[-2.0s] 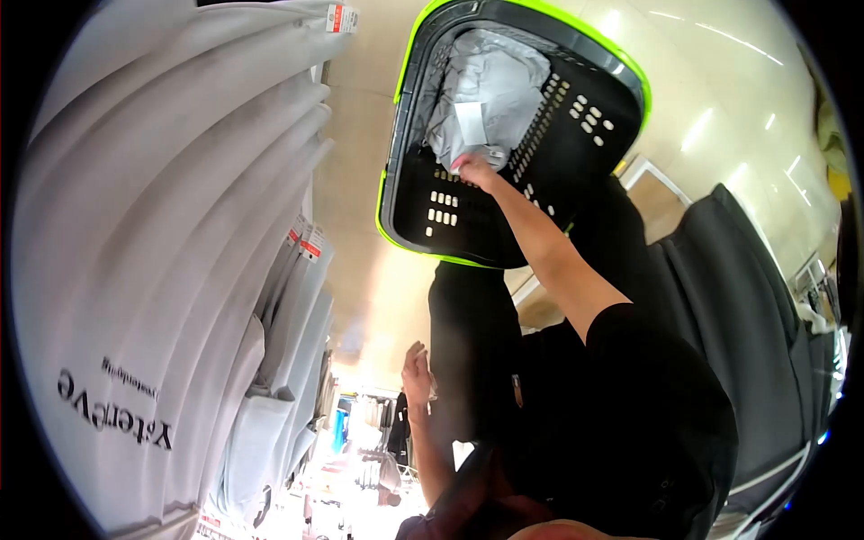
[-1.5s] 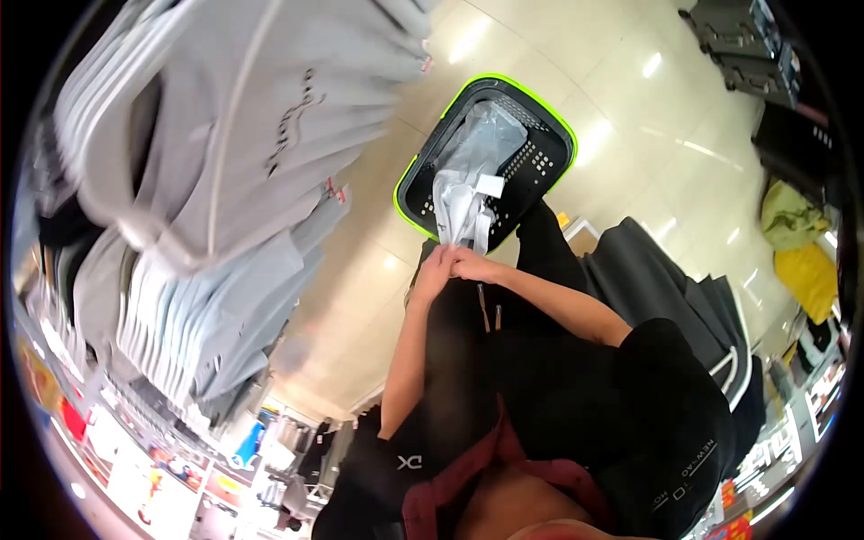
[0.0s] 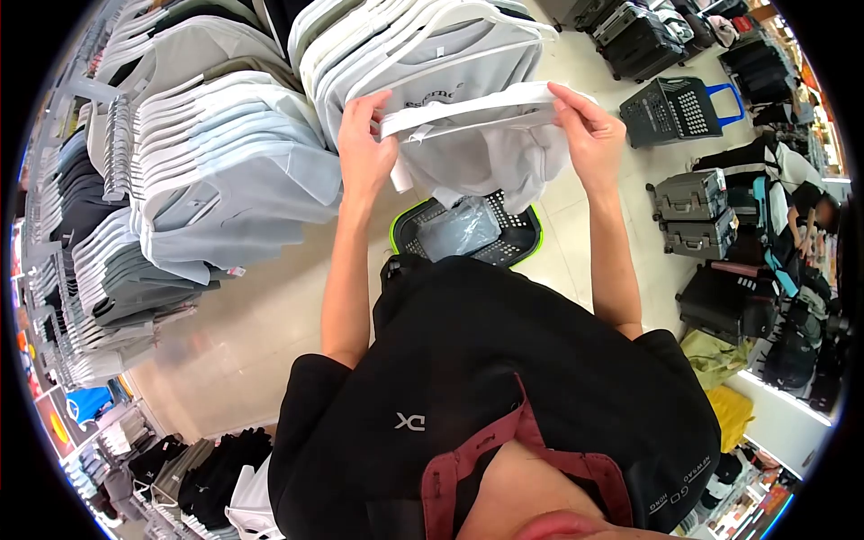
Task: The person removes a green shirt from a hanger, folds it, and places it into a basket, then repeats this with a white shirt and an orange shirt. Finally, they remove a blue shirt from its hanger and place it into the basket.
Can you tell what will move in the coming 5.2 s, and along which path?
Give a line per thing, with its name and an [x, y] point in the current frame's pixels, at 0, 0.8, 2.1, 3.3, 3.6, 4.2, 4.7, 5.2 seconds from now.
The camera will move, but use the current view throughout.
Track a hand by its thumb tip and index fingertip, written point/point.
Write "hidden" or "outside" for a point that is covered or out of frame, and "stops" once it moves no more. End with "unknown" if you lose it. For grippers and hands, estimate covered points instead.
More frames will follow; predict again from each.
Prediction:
light gray printed T-shirt: [479, 146] [470, 165] [496, 170] [468, 161] [465, 161] [463, 149] [455, 156] [453, 138]
left hand: [388, 130]/[390, 95] [386, 131]/[388, 124] [427, 180]/[459, 183] [441, 149]/[462, 139] [450, 146]/[468, 132] [456, 145]/[471, 127] [440, 137]/[438, 121] [427, 113]/[451, 123]
right hand: [559, 104]/[550, 87] [537, 149]/[527, 127] [544, 152]/[533, 137] [496, 207]/[510, 181] [456, 227]/[471, 201] [427, 199]/[442, 161] [446, 177]/[438, 176] [443, 186]/[448, 166]

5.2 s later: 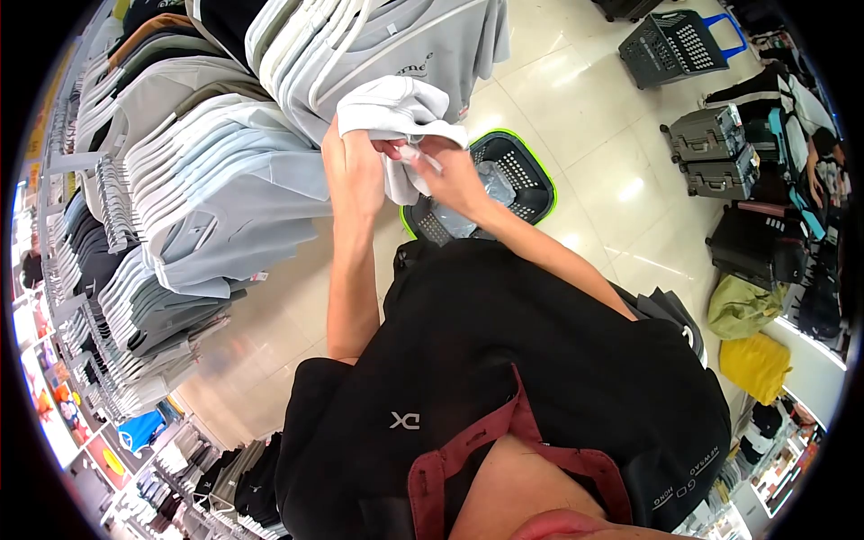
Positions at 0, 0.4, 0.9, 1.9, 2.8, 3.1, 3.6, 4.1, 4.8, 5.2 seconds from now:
light gray printed T-shirt: [401, 119] [416, 126] [407, 146] [413, 154] [438, 144] [435, 141] [439, 133] [389, 170] [355, 212] [310, 236]
white plastic hanger: [381, 19] [381, 19] [381, 19] [381, 19] [381, 19] [381, 19] [381, 19] [381, 19] [381, 19] outside
left hand: [350, 106]/[386, 107] [347, 100]/[372, 84] [365, 106]/[373, 94] [341, 115]/[343, 90] [391, 137]/[387, 117] [334, 119]/[330, 103] [304, 108]/[304, 89] [290, 164]/[302, 141] [245, 214]/[241, 177] [241, 222]/[236, 186]
right hand: [409, 168]/[413, 146] [455, 135]/[465, 112] [432, 177]/[427, 159] [474, 180]/[483, 163] [478, 46]/[473, 42] [535, 42]/[536, 37] [564, 55]/[545, 33] [516, 108]/[485, 92] [429, 126]/[419, 123] outside

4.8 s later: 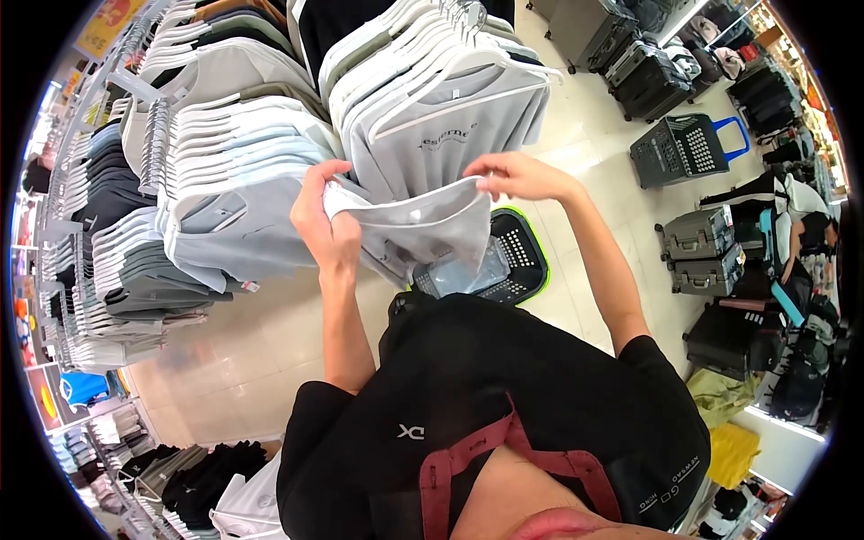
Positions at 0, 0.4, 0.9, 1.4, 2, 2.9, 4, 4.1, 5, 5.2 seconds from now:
light gray printed T-shirt: [416, 232] [385, 237] [381, 246] [378, 238] [406, 227] [419, 215] [437, 212] [445, 208] [489, 216] [479, 214]
white plastic hanger: [452, 70] [463, 66] [467, 71] [540, 79] [487, 132] [446, 158] [423, 174] [428, 176] [451, 167] [434, 156]
left hand: [332, 201]/[343, 168] [328, 205]/[338, 173] [312, 211]/[321, 186] [309, 200]/[314, 178] [342, 181]/[352, 157] [372, 151]/[383, 148] [376, 187]/[392, 175] [379, 186]/[397, 174] [397, 193]/[403, 169] [382, 175]/[376, 152]
right hand: [484, 183]/[474, 179] [483, 56]/[467, 61] [507, 42]/[473, 59] [601, 51]/[554, 52] [534, 116]/[467, 120] [484, 163]/[445, 157] [548, 150]/[540, 141] [566, 144]/[557, 131] [620, 153]/[618, 131] [612, 160]/[611, 131]

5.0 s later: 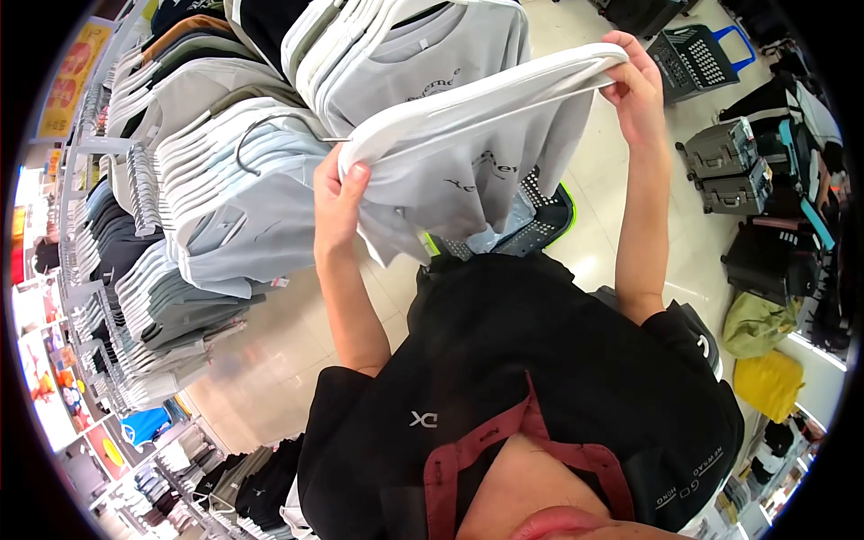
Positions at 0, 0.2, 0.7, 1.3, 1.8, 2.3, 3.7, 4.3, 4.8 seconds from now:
light gray printed T-shirt: [470, 165] [457, 165] [454, 145] [453, 148] [436, 169] [452, 161] [482, 155] [470, 122] [464, 95]
white plastic hanger: [412, 121] [390, 116] [374, 129] [389, 103] [379, 113] [419, 58] [473, 81] [441, 3] [428, 0]
left hand: [360, 165]/[368, 137] [344, 151]/[335, 128] [321, 169]/[314, 146] [365, 139]/[357, 131] [344, 147]/[329, 133] [351, 145]/[330, 121] [415, 161]/[398, 159] [389, 70]/[371, 78] [392, 48]/[375, 61]
right hand: [610, 65]/[601, 40] [600, 73]/[591, 41] [618, 58]/[605, 22] [543, 72]/[529, 45] [526, 91]/[518, 62] [516, 83]/[511, 59] [555, 102]/[556, 88] [568, 107]/[576, 77] [538, 168]/[538, 142]

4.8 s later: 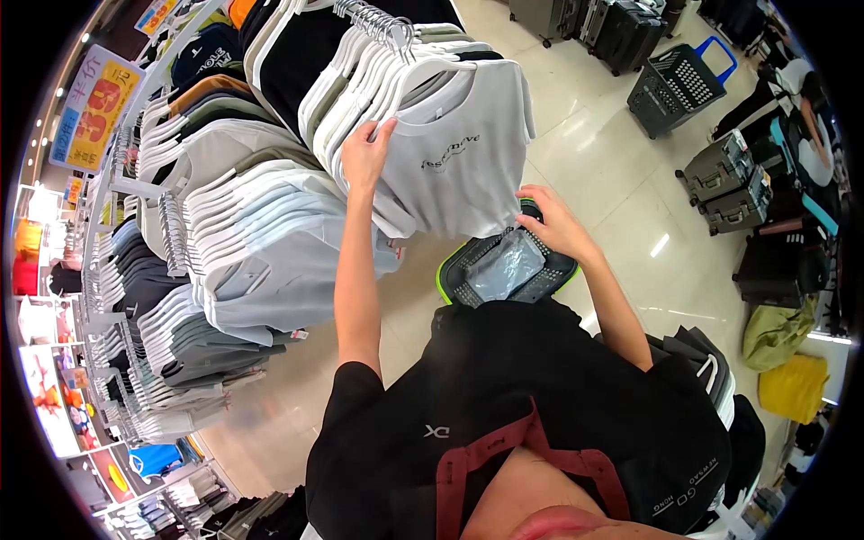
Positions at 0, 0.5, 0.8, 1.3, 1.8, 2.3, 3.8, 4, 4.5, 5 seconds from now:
light gray printed T-shirt: [456, 159] [451, 157] [457, 157] [439, 164] [433, 167] [440, 164] [453, 151] [453, 150] [449, 145] [443, 147]
left hand: [393, 122]/[380, 132] [391, 119]/[376, 129] [384, 133]/[372, 127] [348, 161]/[339, 156] [339, 166]/[331, 159] [374, 212]/[347, 194] [329, 221]/[314, 213] [337, 234]/[310, 225] [356, 237]/[342, 231] [407, 316]/[410, 321]
right hand: [523, 217]/[522, 195] [520, 232]/[518, 213] [525, 240]/[525, 225] [530, 256]/[531, 247] [504, 171]/[500, 157] [489, 105]/[482, 83] [488, 129]/[477, 113] [489, 100]/[477, 76] [482, 128]/[472, 117] [531, 217]/[527, 211]

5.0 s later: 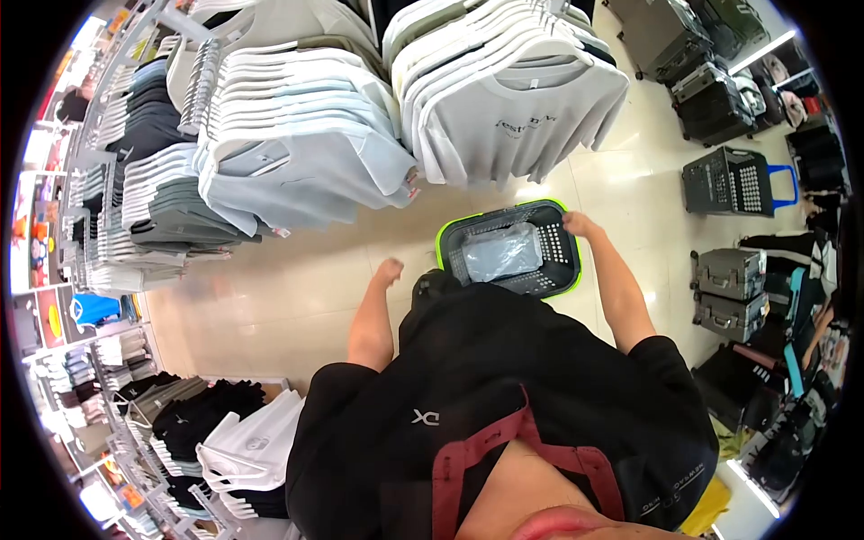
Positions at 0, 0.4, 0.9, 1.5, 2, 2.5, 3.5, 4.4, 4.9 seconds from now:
black shopping basket with green handles: [510, 251] [510, 251] [510, 251] [507, 252] [520, 248] [548, 251] [617, 269] [674, 174] [665, 136]
left hand: [403, 264]/[403, 269] [405, 284]/[406, 284] [426, 288]/[424, 288] [518, 385]/[513, 378] [502, 371]/[502, 355] [522, 362]/[524, 356] [594, 246]/[585, 247] [645, 145]/[636, 158] [677, 111]/[670, 125]
right hand: [563, 227]/[562, 220] [556, 290]/[557, 289] [578, 279]/[583, 278] [575, 273]/[581, 272] [565, 270]/[565, 272] [580, 272]/[580, 275] [647, 282]/[648, 286] [698, 194]/[699, 196] [689, 142]/[691, 144]

